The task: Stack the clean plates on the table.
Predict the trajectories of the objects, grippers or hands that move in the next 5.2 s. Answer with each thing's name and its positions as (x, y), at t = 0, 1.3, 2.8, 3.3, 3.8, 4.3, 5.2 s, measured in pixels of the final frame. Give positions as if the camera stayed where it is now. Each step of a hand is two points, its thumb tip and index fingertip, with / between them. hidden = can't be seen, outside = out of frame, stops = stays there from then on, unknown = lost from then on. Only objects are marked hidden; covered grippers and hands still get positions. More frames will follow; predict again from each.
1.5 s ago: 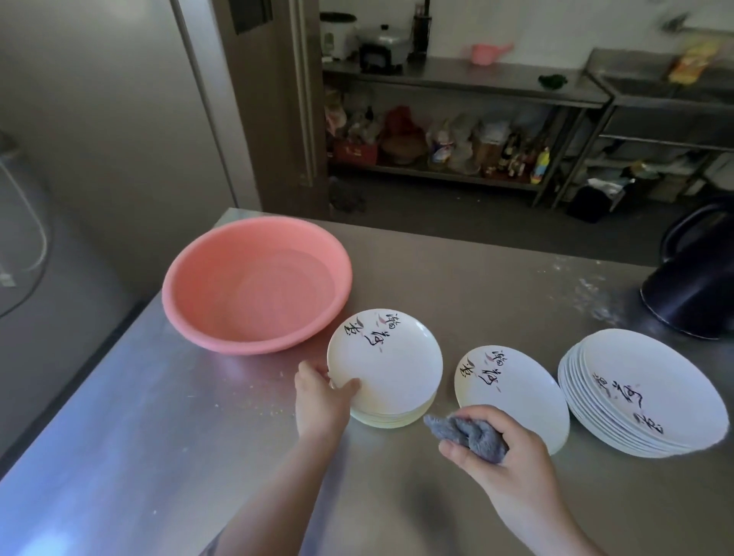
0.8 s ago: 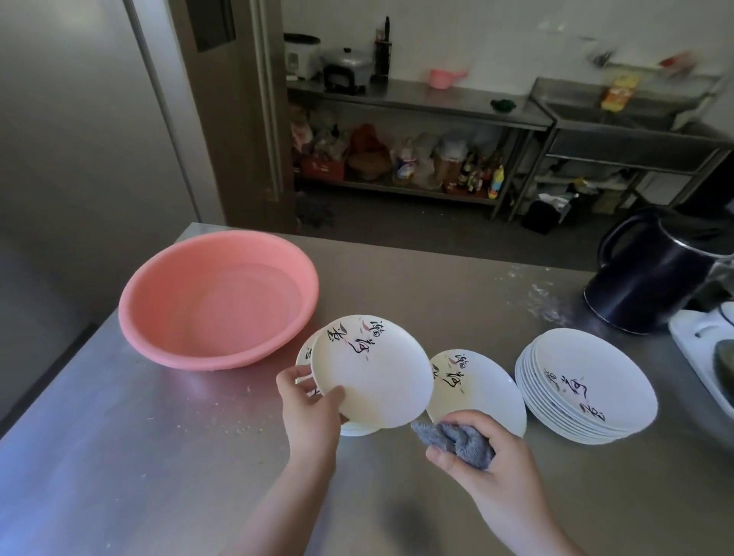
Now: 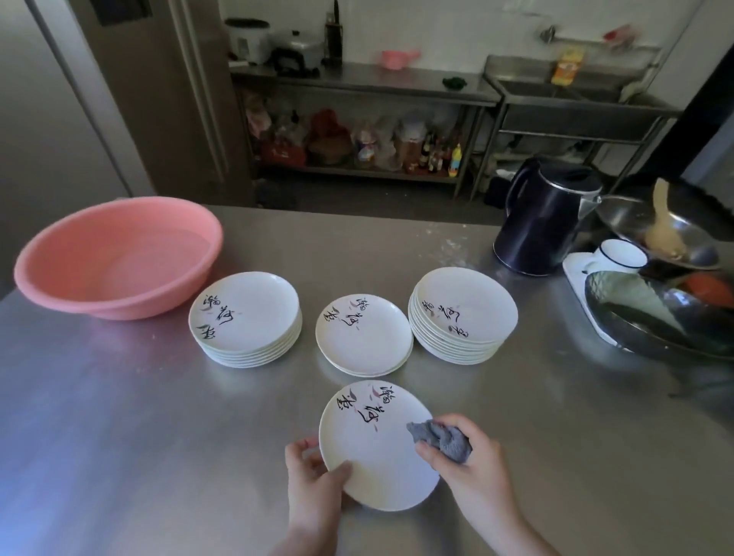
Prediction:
white plate with black calligraphy: (381, 445) (401, 450) (413, 450) (400, 452) (392, 441) (393, 440) (394, 318)
gray cleaning cloth: (443, 438) (388, 467) (411, 408) (420, 431) (420, 446) (406, 473) (484, 299)
left hand: (352, 470)/(324, 445) (348, 460)/(345, 417) (402, 529)/(393, 421) (406, 527)/(397, 435) (414, 506)/(384, 455) (415, 504)/(385, 456) (358, 369)/(307, 291)
right hand: (414, 453)/(425, 430) (404, 485)/(383, 477) (430, 418)/(412, 413) (444, 437)/(421, 435) (435, 467)/(417, 461) (418, 506)/(410, 490) (451, 305)/(443, 290)

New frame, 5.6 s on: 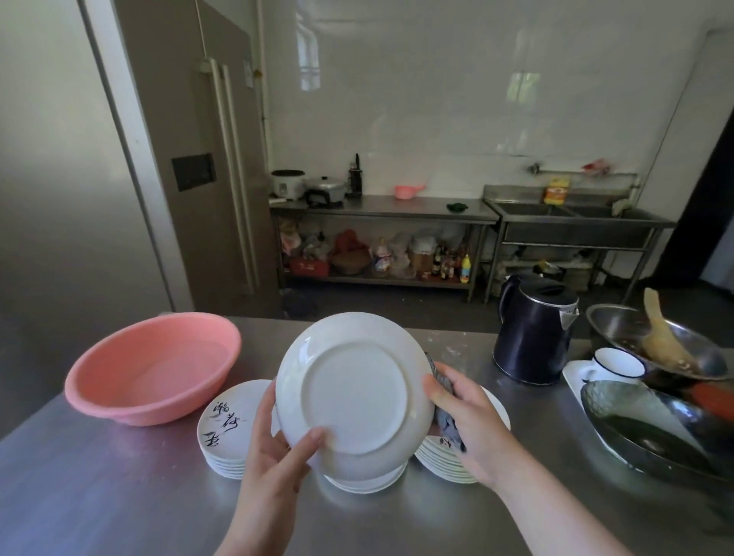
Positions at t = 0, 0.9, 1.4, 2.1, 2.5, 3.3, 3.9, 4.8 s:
white plate with black calligraphy: (356, 395) (356, 331) (346, 358) (349, 368) (343, 363) (315, 298) (313, 296) (339, 336)
gray cleaning cloth: (445, 407) (383, 241) (362, 257) (364, 265) (339, 264) (369, 339) (372, 320) (397, 302)
left hand: (330, 440)/(294, 375) (340, 355)/(304, 278) (340, 372)/(322, 295) (312, 341)/(305, 286) (310, 331)/(314, 280) (263, 285)/(242, 257) (275, 290)/(246, 245) (296, 323)/(294, 279)
right hand: (422, 380)/(405, 366) (366, 253)/(363, 224) (355, 264)/(343, 243) (357, 268)/(345, 245) (341, 281)/(326, 260) (344, 356)/(356, 325) (357, 335)/(364, 303) (386, 316)/(387, 294)

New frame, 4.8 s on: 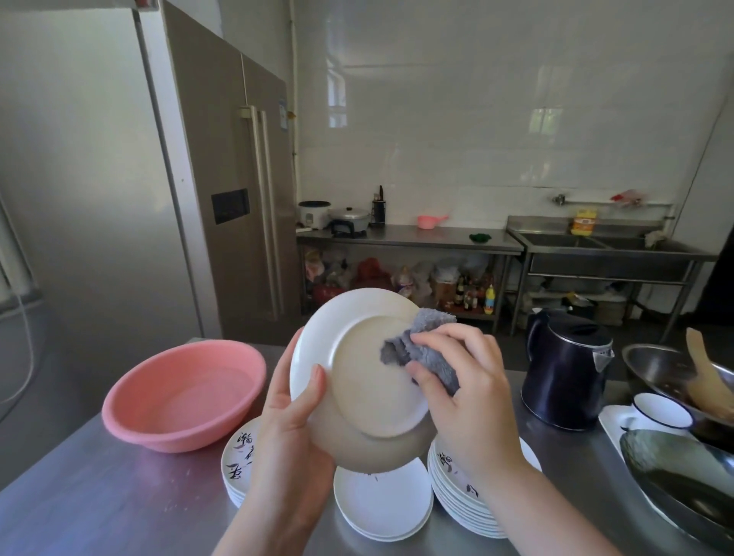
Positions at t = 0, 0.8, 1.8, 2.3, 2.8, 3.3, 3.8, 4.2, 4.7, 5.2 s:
white plate with black calligraphy: (369, 381) (377, 392) (384, 385) (382, 401) (376, 475) (380, 488) (381, 486) stops
white plate with black calligraphy: (243, 459) (243, 459) (243, 459) (243, 459) (243, 459) (243, 459) (243, 459) (243, 459) (243, 459) (188, 406)
gray cleaning cloth: (425, 346) (461, 337) (456, 392) (438, 428) (453, 472) (466, 503) (458, 525) (445, 528) (327, 516) (293, 508)
left hand: (330, 366)/(328, 322) (353, 373)/(358, 321) (378, 402)/(322, 355) (378, 405)/(351, 386) (368, 495)/(339, 461) (372, 518)/(349, 481) (383, 546)/(354, 477) (376, 533)/(345, 487) (251, 481)/(241, 468) (242, 473)/(223, 472)
right hand: (415, 360)/(415, 337) (434, 337)/(426, 325) (432, 393)/(426, 386) (419, 433)/(418, 425) (433, 480)/(437, 462) (448, 511)/(448, 489) (439, 534)/(437, 510) (422, 542)/(425, 511) (301, 534)/(310, 500) (268, 528)/(278, 497)

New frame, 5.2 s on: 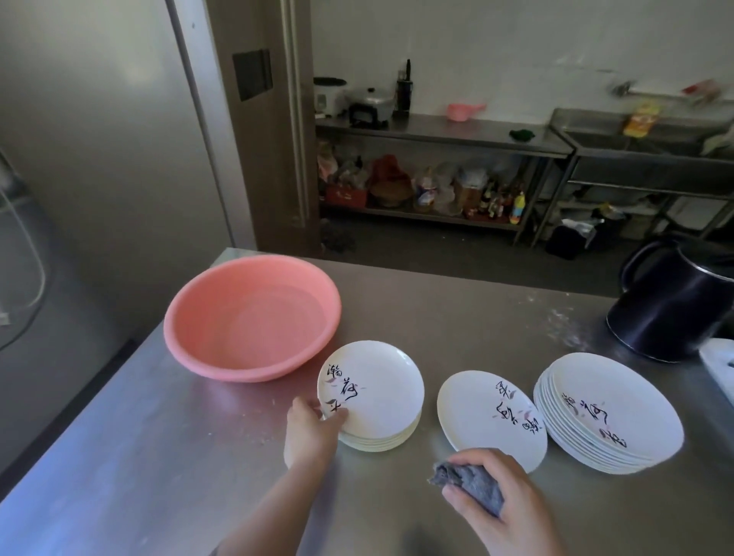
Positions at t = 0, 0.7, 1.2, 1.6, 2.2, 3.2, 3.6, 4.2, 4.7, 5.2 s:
white plate with black calligraphy: (370, 389) (367, 383) (496, 484) outside outside outside outside outside outside outside
gray cleaning cloth: (470, 483) (490, 488) (637, 546) outside outside outside outside (529, 518) (540, 541) (547, 554)
left hand: (344, 410)/(320, 408) (333, 401)/(324, 385) (454, 513)/(442, 491) outside outside/(472, 547) outside/(480, 514) outside/(487, 517) outside outside outside
right hand: (445, 505)/(443, 466) (461, 508)/(462, 470) outside/(606, 532) outside outside outside outside/(542, 543) (546, 541)/(519, 521) outside/(530, 539) outside/(533, 539)

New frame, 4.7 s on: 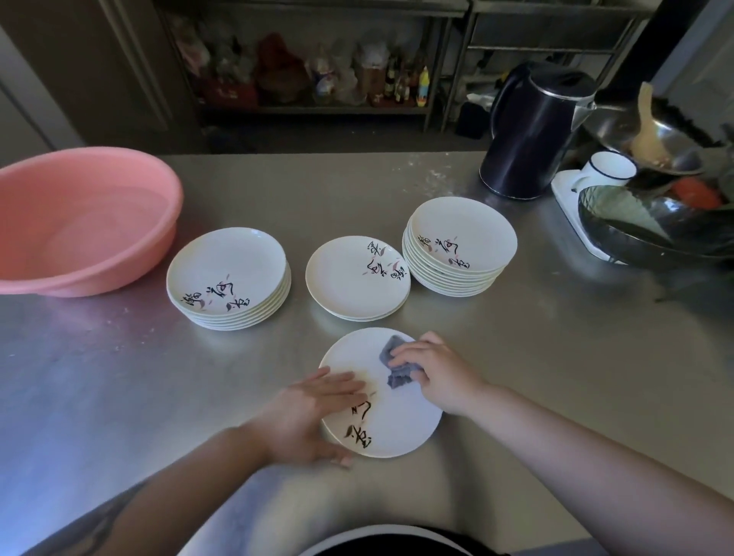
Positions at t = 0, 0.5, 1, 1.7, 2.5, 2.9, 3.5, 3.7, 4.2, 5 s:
white plate with black calligraphy: (380, 392) (374, 383) (372, 390) (371, 382) (356, 358) (325, 244) (316, 234) (303, 220) (320, 234) (331, 242)
gray cleaning cloth: (399, 361) (403, 368) (399, 371) (382, 420) (398, 345) (439, 219) (444, 226) (440, 218) (424, 133) (298, 105)
left hand: (354, 461)/(364, 394) (372, 444)/(365, 387) (351, 446)/(357, 369) (382, 440)/(354, 392) (357, 374)/(339, 326) (297, 313)/(232, 234) (282, 282)/(211, 193) (262, 268)/(190, 169) (292, 267)/(223, 164) (309, 247)/(251, 151)
right hand: (421, 368)/(391, 362) (422, 377)/(393, 361) (424, 371)/(390, 374) (379, 450)/(369, 422) (373, 358)/(377, 339) (385, 214)/(387, 204) (406, 186)/(396, 189) (405, 176)/(401, 182) (398, 153)/(410, 98) (287, 133)/(277, 88)

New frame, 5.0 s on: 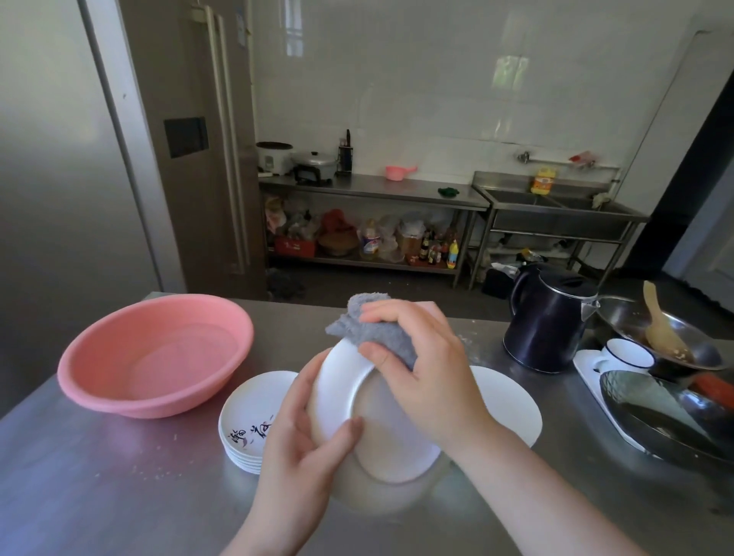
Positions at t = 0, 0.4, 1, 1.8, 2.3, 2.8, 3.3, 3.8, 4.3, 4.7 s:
white plate with black calligraphy: (384, 424) (365, 383) (354, 331) (369, 340) (371, 357) (369, 371) (380, 406) (374, 399) (379, 388) (387, 378)
gray cleaning cloth: (374, 330) (443, 333) (404, 380) (430, 360) (376, 368) (425, 343) (434, 330) (450, 383) (436, 403) (458, 408)
left hand: (369, 428)/(338, 351) (337, 390)/(310, 327) (321, 336)/(282, 292) (344, 358)/(310, 298) (345, 369)/(313, 310) (332, 382)/(317, 317) (345, 410)/(354, 349) (347, 401)/(361, 362) (371, 378)/(364, 381) (374, 401)/(351, 371)
right hand: (364, 345)/(363, 320) (431, 343)/(437, 320) (380, 397)/(398, 380) (418, 375)/(430, 354) (378, 392)/(366, 369) (422, 356)/(419, 332) (413, 340)/(411, 309) (413, 406)/(424, 385) (403, 415)/(414, 388) (428, 422)/(440, 393)

